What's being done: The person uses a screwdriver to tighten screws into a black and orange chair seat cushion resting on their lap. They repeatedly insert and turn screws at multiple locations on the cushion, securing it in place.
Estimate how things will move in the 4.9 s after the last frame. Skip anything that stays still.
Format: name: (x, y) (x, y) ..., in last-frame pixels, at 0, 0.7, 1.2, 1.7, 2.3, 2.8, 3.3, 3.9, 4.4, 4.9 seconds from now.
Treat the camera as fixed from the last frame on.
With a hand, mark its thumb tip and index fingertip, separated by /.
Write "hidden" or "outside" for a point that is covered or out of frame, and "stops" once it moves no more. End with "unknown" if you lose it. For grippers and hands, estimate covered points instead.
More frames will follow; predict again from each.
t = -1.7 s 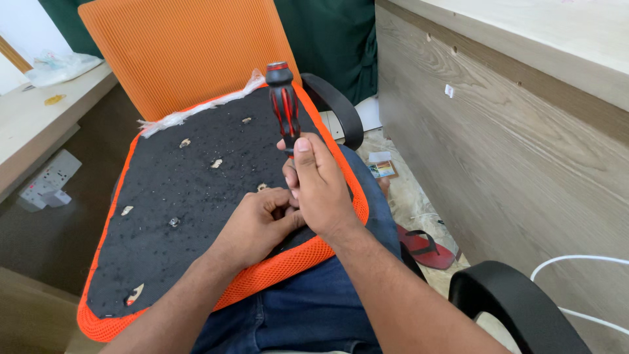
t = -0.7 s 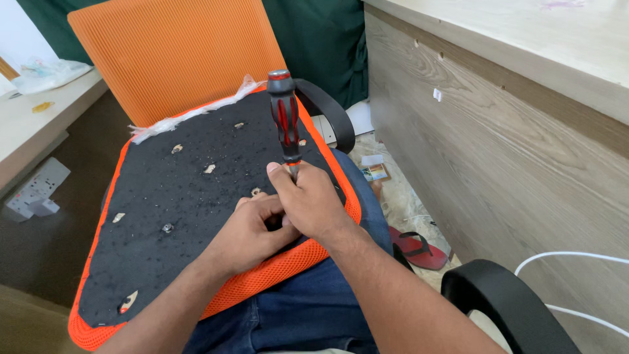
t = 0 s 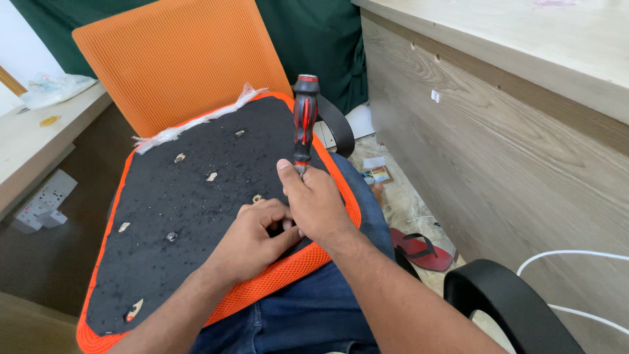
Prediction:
red and black screwdriver: (303, 141) (312, 141) (295, 142) (284, 145) (286, 142) (277, 145) (284, 140) (303, 139) (291, 136) (273, 142)
left hand: (306, 232)/(297, 228) (302, 231)/(301, 227) (296, 230)/(288, 234) (292, 229)/(293, 225) (294, 227)/(294, 232) (295, 233)/(297, 229) (299, 227)/(292, 220) (302, 228)/(292, 223) (297, 226)/(292, 225) (301, 231)/(303, 224)
right hand: (283, 162)/(287, 194) (287, 160)/(290, 194) (281, 162)/(292, 197) (276, 166)/(285, 195) (275, 164)/(282, 192) (270, 169)/(280, 202) (274, 170)/(285, 200) (281, 162)/(288, 192) (275, 160)/(287, 182) (267, 165)/(278, 180)

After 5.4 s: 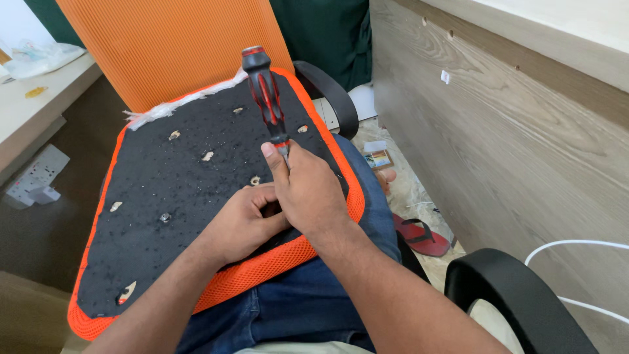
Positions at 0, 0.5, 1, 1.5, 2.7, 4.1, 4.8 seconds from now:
red and black screwdriver: (274, 120) (269, 127) (262, 121) (271, 125) (273, 120) (283, 113) (315, 110)
left hand: (296, 218)/(303, 211) (296, 216)/(298, 213) (298, 212)/(288, 217) (298, 216)/(290, 222) (301, 217)/(294, 220) (301, 213)/(290, 214) (303, 210)/(287, 218)
right hand: (269, 147)/(278, 161) (266, 152)/(277, 170) (263, 149)/(273, 167) (267, 156)/(271, 171) (271, 152)/(281, 172) (279, 143)/(279, 159) (284, 138)/(286, 167)

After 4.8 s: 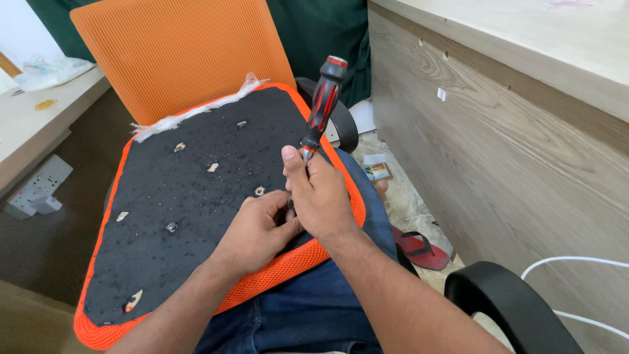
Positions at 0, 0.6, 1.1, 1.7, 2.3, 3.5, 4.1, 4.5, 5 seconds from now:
red and black screwdriver: (317, 123) (311, 121) (251, 148) (235, 153) (201, 144) (127, 182) (126, 180) (125, 180) (113, 182)
black and orange seat cushion: (213, 201) (213, 201) (213, 201) (219, 203) (233, 200) (236, 202) stops
small dark screw: hidden (277, 211) (185, 233) hidden hidden hidden hidden hidden hidden
left hand: (304, 220)/(289, 228) (288, 218)/(275, 216) (198, 238)/(187, 227) (176, 227)/(165, 228) (181, 236)/(158, 250) (169, 241)/(166, 228) (172, 240)/(172, 234) (173, 238)/(168, 232) (167, 236)/(171, 233)
right hand: (288, 150)/(288, 178) (283, 148)/(285, 177) (245, 182)/(268, 194) (215, 191)/(238, 208) (173, 190)/(200, 207) (136, 219)/(144, 210) (138, 216)/(155, 210) (140, 214)/(149, 204) (141, 212)/(143, 208)

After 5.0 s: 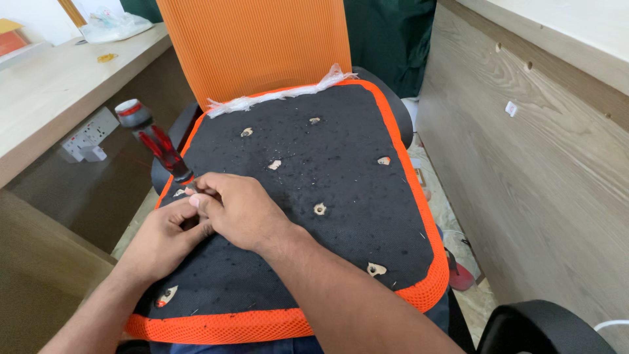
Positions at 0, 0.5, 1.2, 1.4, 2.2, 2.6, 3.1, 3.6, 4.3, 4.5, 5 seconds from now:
red and black screwdriver: (172, 163) (170, 167) (192, 157) (184, 163) (181, 162) (186, 160) (192, 157) (193, 157) (195, 156) (198, 155) (229, 145)
left hand: (212, 223)/(215, 220) (217, 233)/(216, 225) (220, 230)/(214, 226) (221, 229)/(215, 224) (220, 231)/(216, 227) (219, 231)/(217, 230) (218, 231)/(215, 229) (219, 228)/(218, 228) (221, 230)/(215, 220) (218, 230)/(215, 227) (226, 229)/(214, 233)
right hand: (195, 199)/(196, 194) (192, 200)/(190, 187) (203, 196)/(198, 190) (197, 207)/(194, 195) (199, 207)/(193, 192) (197, 207)/(194, 192) (209, 199)/(200, 198) (207, 206)/(202, 197) (205, 205)/(202, 197) (208, 201)/(198, 191) (220, 189)/(215, 177)

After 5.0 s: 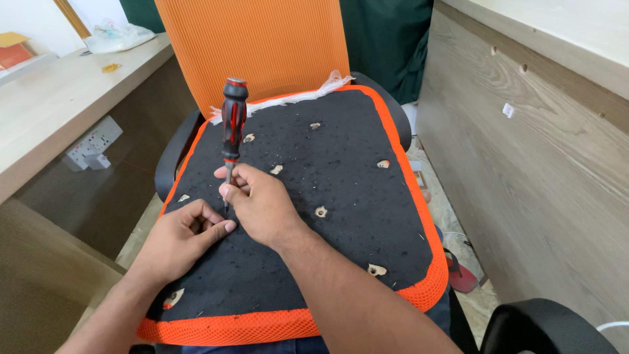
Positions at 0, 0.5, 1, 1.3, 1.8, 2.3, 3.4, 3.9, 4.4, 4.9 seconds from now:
red and black screwdriver: (231, 146) (229, 146) (229, 148) (236, 150) (354, 141) (348, 142) (361, 141) (375, 158) (379, 141) (378, 139)
small dark screw: (227, 213) (228, 214) (230, 213) (238, 220) (358, 221) hidden (322, 223) hidden hidden hidden
left hand: (229, 229)/(217, 233) (229, 227)/(213, 233) (231, 225)/(216, 233) (231, 230)/(232, 225) (239, 215)/(224, 217) (233, 194)/(220, 201) (319, 239)/(335, 220) (325, 222)/(330, 212) (342, 226)/(344, 213) (345, 221)/(345, 210)
right hand: (223, 189)/(218, 177) (223, 191)/(219, 182) (225, 192)/(220, 186) (233, 195)/(229, 189) (353, 199)/(350, 191) (345, 176)/(341, 171) (352, 180)/(350, 172) (365, 175)/(363, 168) stops

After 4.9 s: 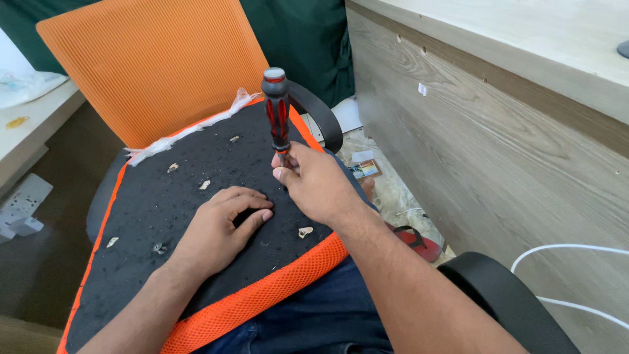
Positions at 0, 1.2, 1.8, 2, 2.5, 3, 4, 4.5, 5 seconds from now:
red and black screwdriver: (280, 136) (281, 138) (260, 132) (249, 138) (236, 140) (219, 152) (235, 143) (238, 141) (232, 146)
left hand: (269, 216)/(269, 206) (261, 210)/(257, 203) (255, 205)/(249, 197) (252, 207)/(244, 200) (251, 208)/(242, 193) (251, 206)/(240, 206) stops
right hand: (276, 172)/(277, 167) (277, 173)/(279, 171) (249, 173)/(252, 166) (244, 180)/(246, 173) (236, 182)/(239, 177) (237, 191)/(229, 181) (238, 184)/(241, 178) (242, 184)/(245, 177) (236, 184)/(235, 177)

